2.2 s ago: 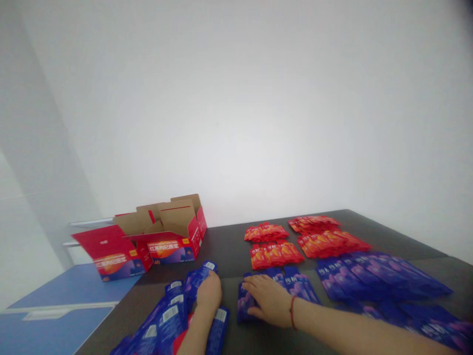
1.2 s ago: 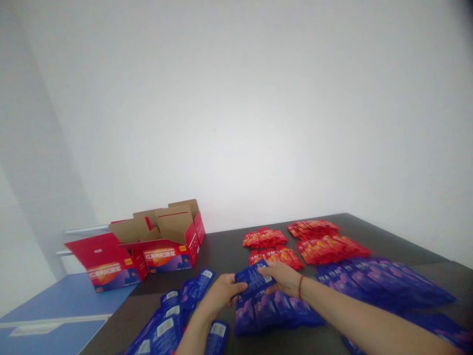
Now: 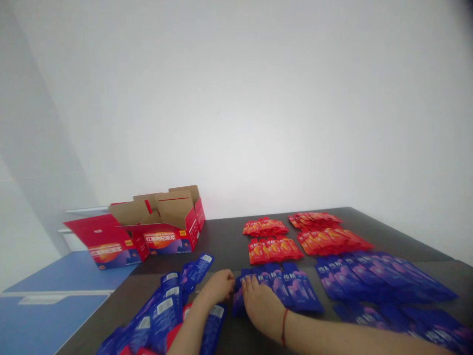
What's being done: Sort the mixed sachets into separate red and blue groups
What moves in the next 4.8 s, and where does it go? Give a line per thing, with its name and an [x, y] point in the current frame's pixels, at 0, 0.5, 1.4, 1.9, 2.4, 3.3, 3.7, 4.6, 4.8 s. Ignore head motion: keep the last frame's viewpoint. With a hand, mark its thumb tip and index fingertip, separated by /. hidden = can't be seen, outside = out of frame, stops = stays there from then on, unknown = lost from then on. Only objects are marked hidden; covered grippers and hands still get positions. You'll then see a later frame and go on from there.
blue sachet: [212, 328] [209, 332] [248, 290] [268, 272] [269, 289] [268, 288] [268, 288] hidden hidden
red sachet: hidden hidden outside outside outside [211, 350] [207, 354] [255, 282] [258, 287]
left hand: [231, 282]/[235, 285] [220, 319]/[214, 297] [252, 296]/[250, 286] [249, 285]/[242, 290] [243, 285]/[240, 290] outside/[214, 323] [222, 333]/[220, 329] [258, 299]/[257, 307] [258, 303]/[255, 310]
right hand: [249, 300]/[240, 283] [244, 322]/[245, 286] [248, 267]/[252, 276] [277, 257]/[279, 265] [292, 286]/[277, 276] [284, 308]/[278, 288] [278, 310]/[267, 291] [259, 264]/[257, 270] [260, 273]/[259, 278]

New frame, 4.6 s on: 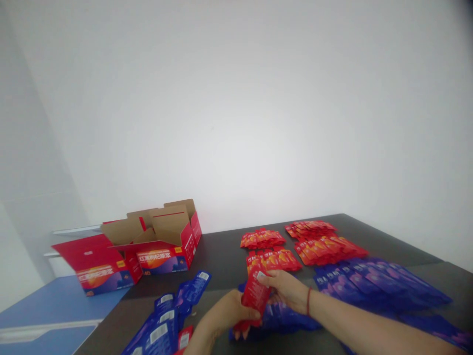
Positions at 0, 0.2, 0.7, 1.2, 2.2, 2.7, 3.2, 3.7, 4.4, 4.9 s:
red sachet: [253, 299] [256, 305] [262, 264] [261, 266] [259, 267] hidden hidden hidden hidden hidden
red sachet: hidden hidden outside outside outside [243, 305] [258, 301] [263, 300] [274, 261] [273, 262]
left hand: [258, 318]/[258, 328] [258, 322]/[256, 331] [213, 279]/[210, 293] [196, 291]/[195, 296] [215, 273]/[217, 280] [250, 304]/[252, 303] [263, 301]/[266, 298] [260, 288]/[259, 298] [196, 305]/[199, 296] unknown
right hand: [258, 279]/[256, 285] [259, 289]/[258, 295] [265, 254]/[258, 252] [259, 271]/[259, 269] outside [253, 275]/[248, 267] [265, 274]/[255, 279] [283, 309]/[256, 288] [279, 250]/[275, 250] [269, 262]/[276, 257]

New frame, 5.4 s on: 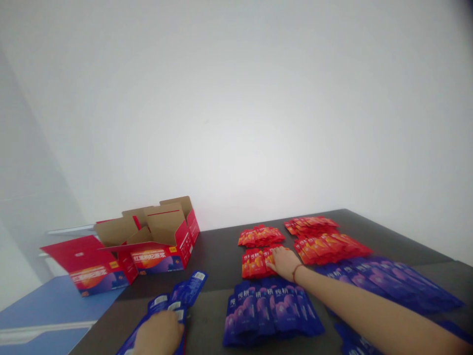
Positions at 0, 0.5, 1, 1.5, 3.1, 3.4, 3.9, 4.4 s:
blue sachet: [176, 318] [189, 309] [254, 284] [255, 275] [259, 285] [258, 281] [267, 275] [269, 284]
pile of red and blue sachets: [140, 330] [140, 330] [140, 330] [140, 330] [171, 325] stops
left hand: [176, 328]/[173, 330] [185, 303]/[191, 305] [253, 284]/[249, 283] [244, 276]/[245, 278] [194, 313]/[183, 292] [252, 291]/[246, 269] [253, 284]/[260, 277] [267, 298]/[266, 300]
right hand: [266, 263]/[274, 257] [258, 264]/[258, 252] [256, 272]/[252, 281] [257, 267]/[258, 270] [260, 282]/[262, 282] [262, 275]/[262, 275] [275, 258]/[269, 258] [271, 277]/[271, 279]

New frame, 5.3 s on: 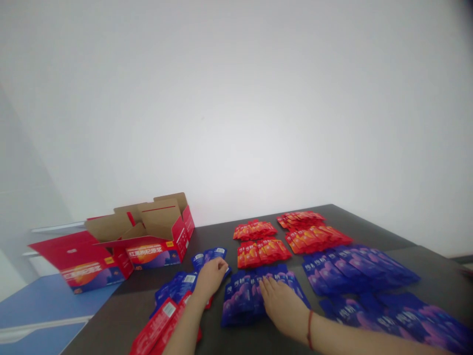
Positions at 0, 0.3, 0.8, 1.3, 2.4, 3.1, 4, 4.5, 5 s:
blue sachet: [224, 273] [222, 273] [215, 276] [219, 260] outside outside outside outside outside
blue sachet: hidden hidden hidden hidden [219, 259] [219, 259] [220, 255] [224, 257] [227, 251]
left hand: [225, 266]/[226, 270] [218, 272]/[216, 270] [222, 279]/[215, 274] [223, 261]/[223, 261] [267, 347]/[273, 332] outside [224, 262]/[219, 257] [221, 261]/[221, 260] [224, 257]/[224, 254]
right hand: [265, 305]/[257, 285] [260, 317]/[259, 292] [260, 305]/[265, 295] [254, 279]/[247, 260] outside outside unknown

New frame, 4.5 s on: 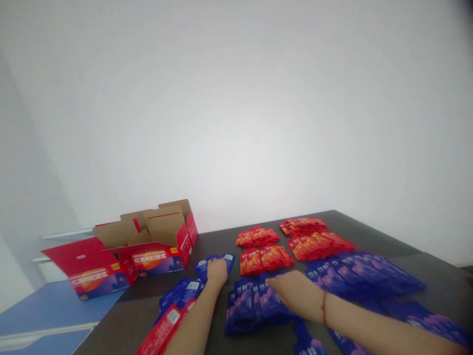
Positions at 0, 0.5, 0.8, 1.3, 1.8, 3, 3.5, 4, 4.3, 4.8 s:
blue sachet: [227, 263] [230, 258] [241, 267] [292, 349] outside outside outside stops
blue sachet: [213, 269] [213, 269] [213, 269] [213, 269] [213, 269] [214, 265] [226, 261] [232, 248] [283, 321] outside
left hand: [224, 268]/[224, 266] [227, 263]/[227, 260] [236, 270]/[237, 270] [280, 338]/[276, 334] outside [224, 270]/[213, 267] [230, 271]/[225, 267] [236, 264]/[232, 259] [279, 332]/[281, 334] outside
right hand: [279, 291]/[271, 290] [281, 291]/[267, 286] [286, 286]/[272, 260] [295, 316]/[285, 306] outside outside outside/[288, 335] [304, 324]/[293, 290] [290, 317]/[282, 300] [300, 342]/[286, 337]

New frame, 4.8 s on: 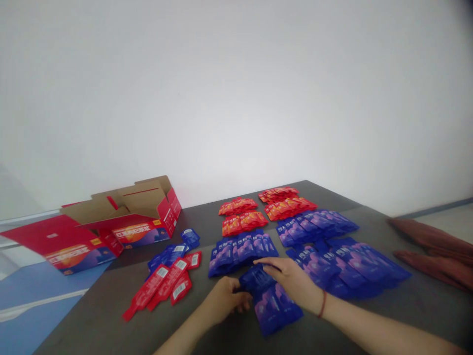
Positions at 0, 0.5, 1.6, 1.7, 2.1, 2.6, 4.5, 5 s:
blue sachet: [257, 281] [255, 302] [255, 298] [253, 297] [254, 288] stops
blue sachet: [191, 239] [191, 239] [191, 239] [191, 239] [189, 235] [221, 231] [244, 293] hidden
left hand: [249, 296]/[250, 302] [241, 307]/[252, 297] [257, 316]/[255, 280] [235, 273]/[236, 258] [203, 236]/[194, 235] [215, 237]/[216, 238] [232, 287]/[240, 286] [189, 252]/[178, 253]
right hand: [262, 270]/[253, 270] [251, 350]/[241, 319] [274, 321]/[253, 304] [272, 317]/[253, 304] [251, 300]/[240, 295] [246, 254]/[241, 234] [242, 316]/[236, 310] unknown

